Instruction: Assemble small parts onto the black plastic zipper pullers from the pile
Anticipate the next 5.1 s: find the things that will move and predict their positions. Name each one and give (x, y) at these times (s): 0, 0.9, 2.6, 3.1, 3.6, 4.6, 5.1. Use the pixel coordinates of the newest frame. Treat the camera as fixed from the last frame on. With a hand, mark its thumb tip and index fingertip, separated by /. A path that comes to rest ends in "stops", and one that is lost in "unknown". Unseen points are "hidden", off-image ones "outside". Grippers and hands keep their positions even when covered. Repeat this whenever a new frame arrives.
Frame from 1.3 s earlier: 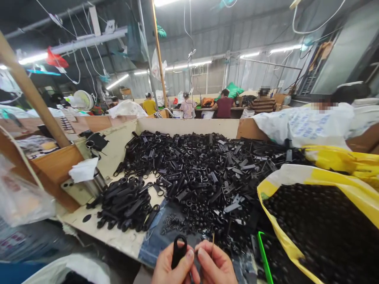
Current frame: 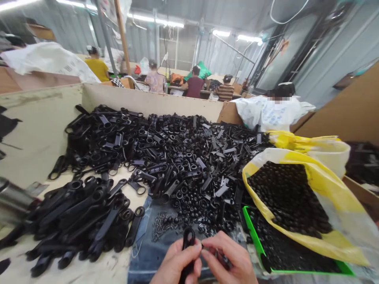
black plastic zipper puller: (188, 251) (195, 256) hidden (190, 254) (179, 224) (180, 243) (186, 245)
thin metal needle tool: (220, 256) (216, 254) hidden hidden (233, 215) hidden hidden
left hand: (201, 240)/(197, 252) (205, 264)/(202, 240) unknown

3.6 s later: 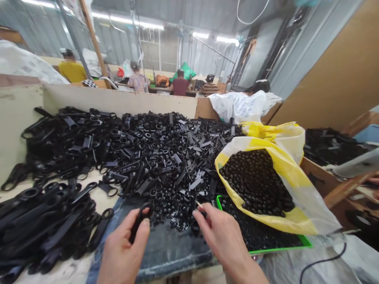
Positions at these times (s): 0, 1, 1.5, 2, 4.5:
black plastic zipper puller: (139, 222) (141, 243) (145, 243) (149, 242) hidden
thin metal needle tool: (200, 207) hidden hidden (158, 254) hidden
left hand: (144, 216)/(141, 207) (143, 236)/(147, 224) (144, 237)/(151, 227) (149, 239)/(156, 226) (112, 229)/(124, 222)

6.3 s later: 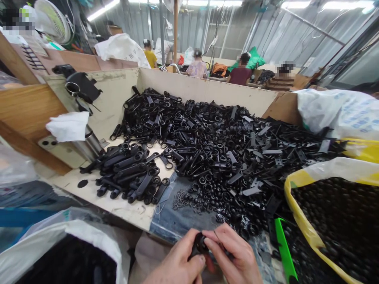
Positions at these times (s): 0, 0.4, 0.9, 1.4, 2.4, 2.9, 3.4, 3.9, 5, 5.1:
black plastic zipper puller: (195, 251) (197, 256) (199, 263) (184, 251) (179, 263) (168, 220) (175, 209) (178, 214) (186, 220) (185, 221)
thin metal needle tool: (217, 238) (214, 237) (210, 236) (206, 235) (199, 241) (220, 225) (210, 203) (215, 210) (219, 220) (218, 221)
small black ring insert: (202, 244) (202, 249) (204, 257) (191, 242) (189, 249) (173, 215) (178, 206) (181, 213) (189, 214) (189, 214)
left hand: (205, 258)/(209, 251) (204, 259)/(205, 252) (202, 265)/(211, 258) (195, 260)/(194, 248) (192, 270)/(193, 261) (171, 217)/(173, 221) (170, 209)/(176, 210) (171, 214)/(181, 212) (206, 216)/(198, 225) (206, 217)/(197, 226)
right hand: (210, 239)/(202, 238) (210, 251)/(200, 246) (209, 256)/(203, 240) (198, 240)/(190, 234) (191, 255)/(185, 257) (208, 224)/(203, 225) (214, 205)/(212, 213) (218, 213)/(214, 221) (205, 223)/(202, 225) (204, 223)/(200, 226)

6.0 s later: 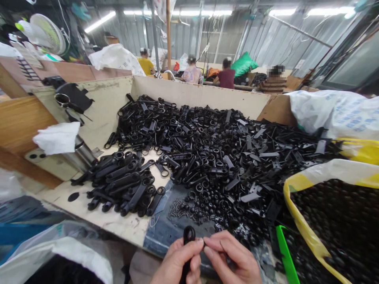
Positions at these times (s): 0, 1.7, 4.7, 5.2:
black plastic zipper puller: (188, 248) (184, 244) (197, 239) (195, 246)
small black ring insert: (189, 234) (191, 233) (193, 219) (197, 227)
left hand: (201, 235)/(193, 255) (193, 245)/(192, 244) (195, 232)/(200, 224) (199, 243)/(198, 224)

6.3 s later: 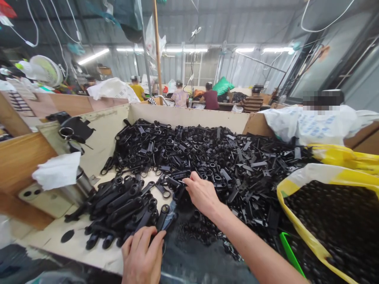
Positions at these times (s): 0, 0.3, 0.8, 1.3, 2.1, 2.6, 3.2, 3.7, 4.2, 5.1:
black plastic zipper puller: hidden (187, 191) outside outside (198, 269) (210, 277) (213, 283) outside outside outside
thin metal needle tool: hidden (197, 183) (206, 260) (198, 204) (231, 235) hidden hidden hidden hidden (216, 276)
small black ring insert: hidden hidden hidden hidden (216, 249) (221, 264) (218, 275) (220, 283) outside outside
left hand: (155, 240)/(164, 234) (162, 243)/(169, 236) outside/(212, 274) (187, 275)/(200, 261) (207, 252)/(201, 242) (219, 271)/(218, 258) outside/(223, 274) outside/(223, 283) outside outside
right hand: (187, 189)/(182, 189) (199, 188)/(198, 191) (209, 278)/outside (198, 207)/(193, 210) (220, 241)/(219, 252) (229, 268)/(216, 257) unknown

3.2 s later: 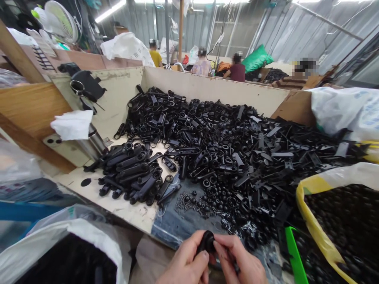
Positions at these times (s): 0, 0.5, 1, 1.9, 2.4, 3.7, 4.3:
black plastic zipper puller: (204, 246) (204, 254) (204, 258) (186, 260) (186, 204) (180, 220) (189, 223)
thin metal needle tool: hidden hidden hidden (208, 243) (228, 216) (229, 217) (212, 215)
small black ring insert: (210, 242) (210, 248) (209, 253) (195, 250) (192, 198) (184, 216) (193, 221)
left hand: (212, 251)/(215, 242) (212, 262)/(214, 249) (205, 267)/(215, 257) (198, 264)/(195, 253) (188, 205)/(189, 209) (174, 220)/(181, 218) (183, 220)/(189, 223)

